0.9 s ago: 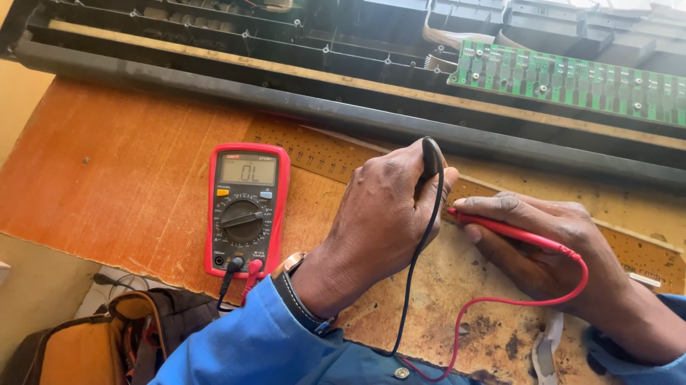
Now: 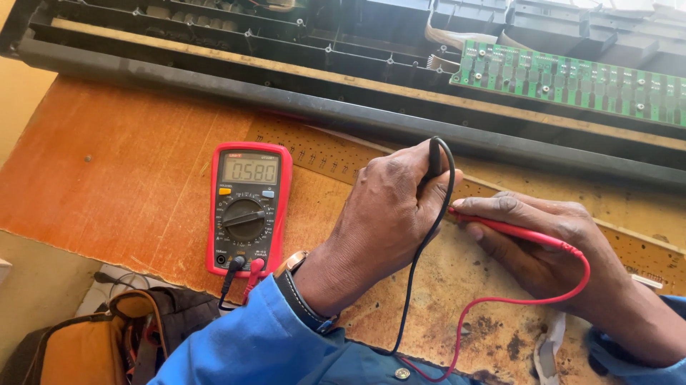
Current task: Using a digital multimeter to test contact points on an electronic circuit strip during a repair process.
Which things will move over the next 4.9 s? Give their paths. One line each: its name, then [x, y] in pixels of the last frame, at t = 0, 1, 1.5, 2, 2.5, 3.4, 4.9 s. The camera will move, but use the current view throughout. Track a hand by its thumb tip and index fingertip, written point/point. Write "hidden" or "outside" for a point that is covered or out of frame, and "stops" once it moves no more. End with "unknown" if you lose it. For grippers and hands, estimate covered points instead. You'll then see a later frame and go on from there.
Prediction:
red multimeter probe: [506, 229] [501, 230] [502, 229] [515, 233] [530, 238] [521, 239] [519, 236]
long brown circuit strip: [465, 196] [465, 196] [465, 196] [473, 202] [481, 210] stops
left hand: [452, 171]/[435, 190] [450, 169]/[428, 187] [446, 169]/[433, 187] [458, 178]/[437, 193] [465, 175]/[451, 189] [464, 183]/[451, 196] [460, 182]/[448, 192]
right hand: [474, 233]/[457, 209] [472, 236]/[454, 211] [472, 237]/[453, 210] [478, 237]/[463, 218] [482, 234]/[484, 223] [478, 236]/[473, 220] [475, 237]/[470, 220]

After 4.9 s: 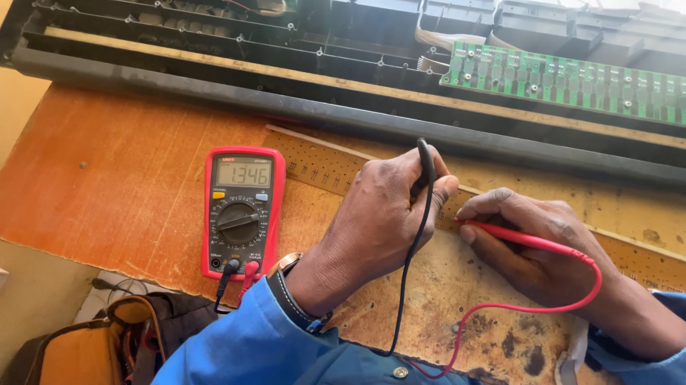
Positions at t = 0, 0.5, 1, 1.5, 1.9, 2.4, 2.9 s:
left hand: [451, 182]/[440, 192] [451, 182]/[439, 193] [453, 182]/[437, 196] [451, 180]/[432, 195] [454, 184]/[430, 198] [454, 184]/[427, 200] [447, 171]/[435, 185]

